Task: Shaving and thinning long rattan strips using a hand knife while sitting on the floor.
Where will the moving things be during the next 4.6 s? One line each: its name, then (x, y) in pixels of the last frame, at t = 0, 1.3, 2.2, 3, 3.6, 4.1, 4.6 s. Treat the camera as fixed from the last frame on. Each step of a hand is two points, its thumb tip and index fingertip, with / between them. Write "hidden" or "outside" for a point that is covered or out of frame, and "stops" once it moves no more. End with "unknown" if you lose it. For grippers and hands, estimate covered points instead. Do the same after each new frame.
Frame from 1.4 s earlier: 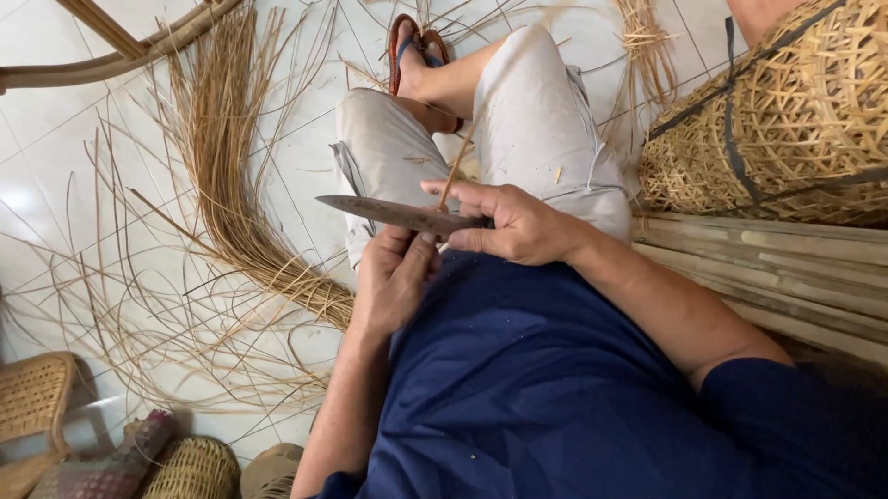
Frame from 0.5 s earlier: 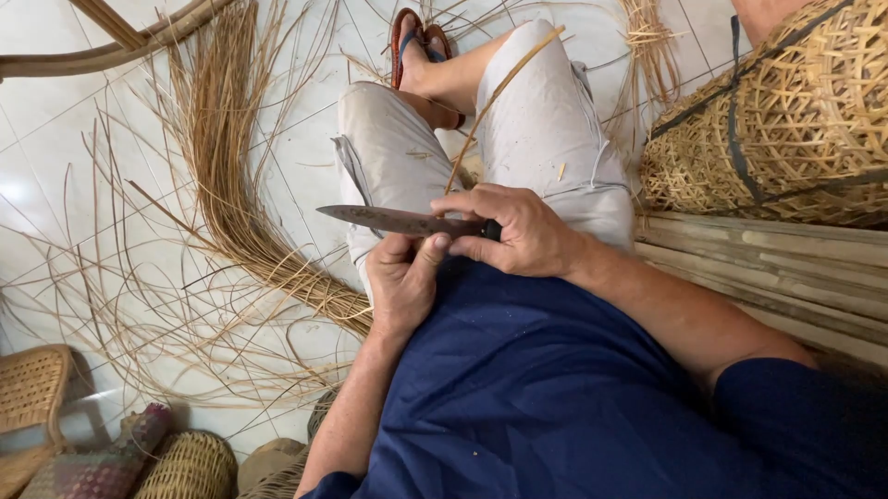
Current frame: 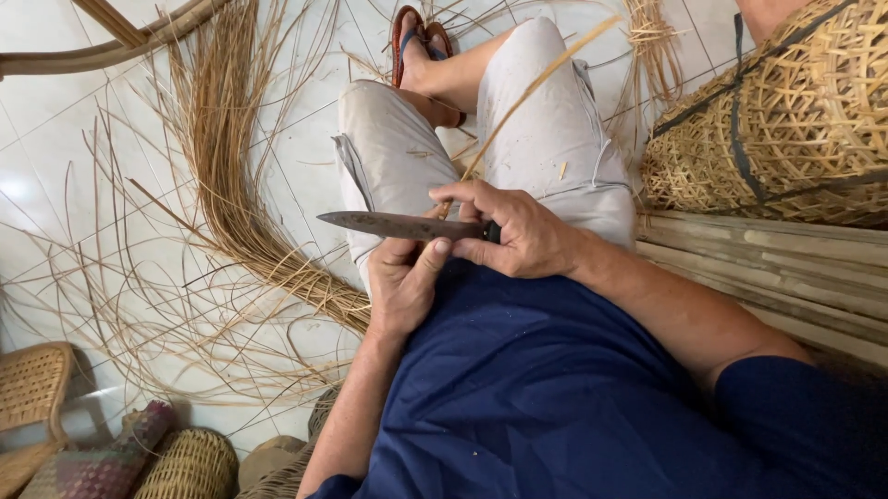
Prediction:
black-handled knife: (412, 227) (601, 115) (428, 225) (479, 203) (504, 181) (473, 196) (522, 179)
long thin rattan strip: (516, 107) (433, 64) (534, 144) (579, 260) (564, 119) (603, 82) (574, 53)
left hand: (448, 232)/(451, 231) (399, 220)/(399, 207) (450, 242)/(450, 242) (454, 222)/(457, 213) (455, 222)/(456, 217) (447, 231)/(451, 240) (443, 233)/(440, 234)
right hand: (449, 248)/(429, 194) (585, 132)/(598, 76) (480, 252)/(441, 208) (519, 233)/(471, 171) (515, 196)/(481, 164) (503, 218)/(468, 174) (521, 180)/(485, 133)

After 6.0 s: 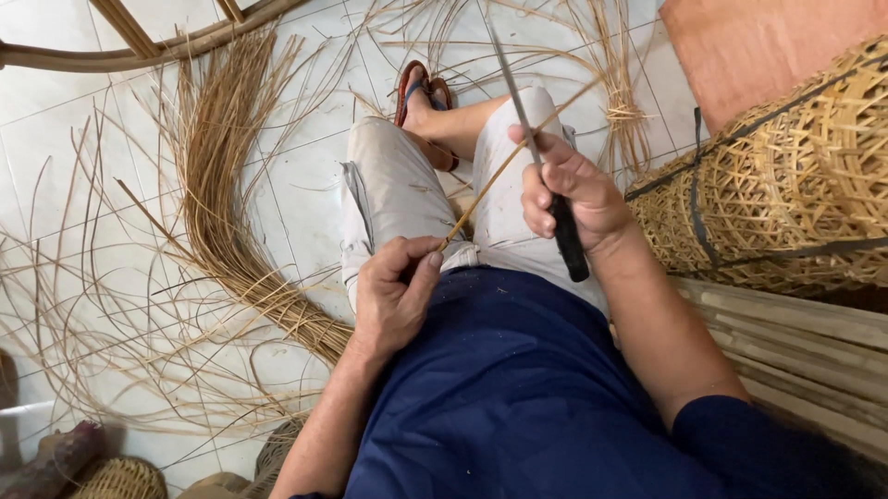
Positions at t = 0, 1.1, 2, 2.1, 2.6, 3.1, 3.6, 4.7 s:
black-handled knife: (536, 157) (521, 222) (433, 250) (432, 253) (430, 253) (434, 250) (431, 254) (431, 260)
long thin rattan strip: (527, 141) (531, 116) (479, 175) (484, 164) (481, 165) (506, 174) (476, 148) (472, 178)
left hand: (436, 252)/(442, 242) (438, 243)/(445, 238) (455, 268)/(454, 277) (456, 264)/(457, 276) (454, 253)/(461, 269) (454, 255)/(461, 259) (447, 263)/(457, 268) (454, 274)/(463, 256)
right hand: (532, 183)/(504, 142) (528, 215)/(513, 154) (467, 271)/(444, 219) (467, 272)/(444, 219) (466, 273)/(441, 227) (470, 269)/(443, 224) (467, 273)/(438, 226) (474, 275)/(458, 208)

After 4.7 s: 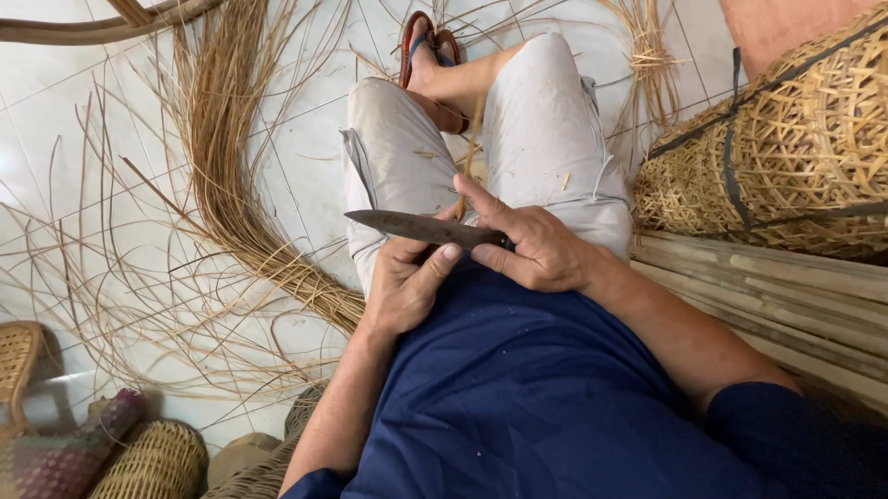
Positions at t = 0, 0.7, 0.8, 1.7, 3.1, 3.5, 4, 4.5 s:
black-handled knife: (431, 231) (430, 228) (427, 218) (421, 159) (470, 201) (435, 214) (448, 215) (481, 205)
long thin rattan strip: (473, 139) (461, 124) (481, 126) (424, 101) (533, 61) (515, 99) (497, 114) (512, 97)
left hand: (457, 246)/(466, 226) (461, 239)/(460, 234) (455, 236)/(453, 236) (384, 191)/(392, 178) (420, 223)/(431, 215) (411, 231)/(418, 237) (424, 226)/(426, 234) (428, 223)/(432, 231)
right hand: (479, 246)/(458, 173) (476, 244)/(443, 196) (475, 241)/(443, 198) (434, 175)/(395, 115) (471, 207)/(434, 154) (464, 225)/(419, 181) (477, 224)/(437, 191) (485, 203)/(446, 180)

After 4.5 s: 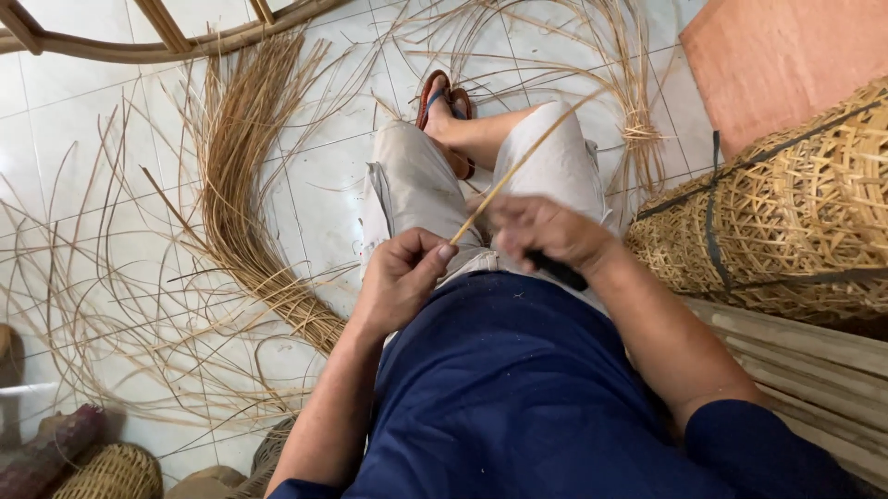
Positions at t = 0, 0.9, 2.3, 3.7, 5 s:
black-handled knife: (499, 236) (455, 248) (439, 249) (432, 249) (428, 248)
long thin rattan strip: (534, 146) (570, 152) (498, 164) (473, 170) (471, 196)
right hand: (504, 234)/(470, 210) (483, 255)/(455, 231) (477, 271)/(463, 206) (467, 266)/(440, 214) (462, 263)/(432, 223)

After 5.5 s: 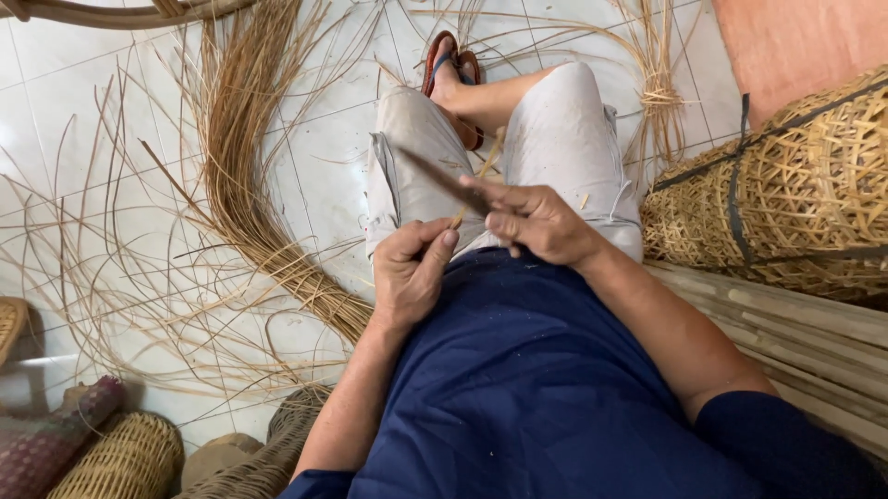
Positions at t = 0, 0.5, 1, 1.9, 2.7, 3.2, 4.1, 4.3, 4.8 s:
black-handled knife: (469, 198) (441, 219) (434, 227) (553, 167) (629, 65) (507, 174) (481, 196) (480, 198) (459, 197)
long thin rattan strip: (488, 159) (482, 138) (451, 139) (471, 130) (609, 55) (589, 77) (540, 94) (556, 108) (512, 108)
left hand: (452, 230)/(456, 223) (438, 210)/(453, 196) (447, 235)/(455, 225) (436, 209)/(446, 204) (400, 216)/(405, 226) (401, 231)/(408, 234) (472, 212)/(484, 193) (464, 219)/(479, 198) (460, 218)/(472, 207)
right hand: (502, 215)/(476, 194) (488, 236)/(493, 250) (474, 244)/(441, 186) (557, 182)/(530, 153) (633, 69)/(579, 33) (515, 191)/(481, 148) (501, 218)/(468, 160) (497, 219)/(466, 165) (479, 225)/(453, 168)

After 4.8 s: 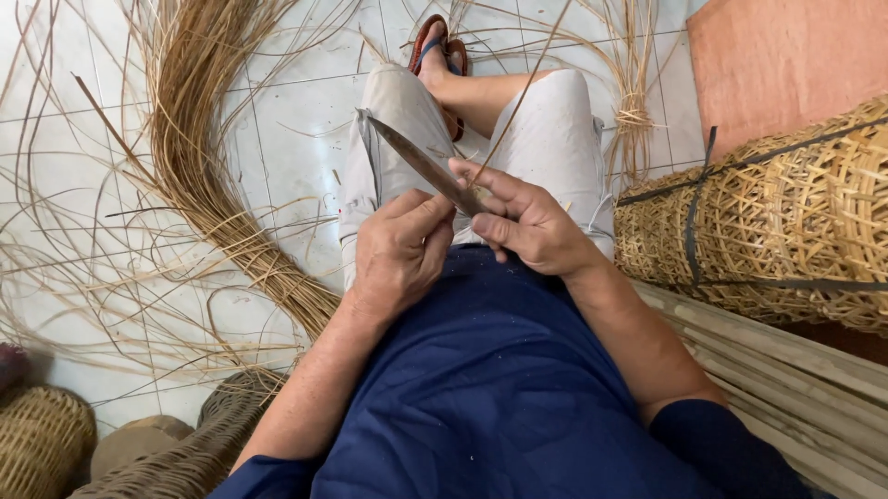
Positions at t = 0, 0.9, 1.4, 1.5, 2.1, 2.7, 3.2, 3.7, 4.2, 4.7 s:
black-handled knife: (452, 191) (559, 157) (534, 178) (460, 211) (562, 139) (467, 217) (466, 205) (496, 209) (477, 188) (447, 215)
long thin rattan strip: (518, 107) (587, 98) (536, 103) (525, 140) (544, 106) (522, 110) (542, 119) (527, 112) (516, 123) (511, 133)
left hand: (450, 214)/(463, 203) (424, 225)/(436, 222) (428, 217)/(435, 227) (437, 214)/(444, 225) (425, 226)/(431, 239) (446, 211)/(451, 227) (454, 203)/(455, 217) (449, 205)/(456, 223) (446, 220)/(459, 212) (461, 216)/(468, 231)
right hand: (470, 223)/(449, 160) (541, 155)/(518, 116) (530, 167)/(498, 136) (497, 210)/(467, 181) (552, 151)/(525, 108) (508, 219)/(475, 165) (492, 226)/(461, 171) (500, 210)/(469, 171) (488, 213)/(465, 163) (473, 242)/(461, 168)

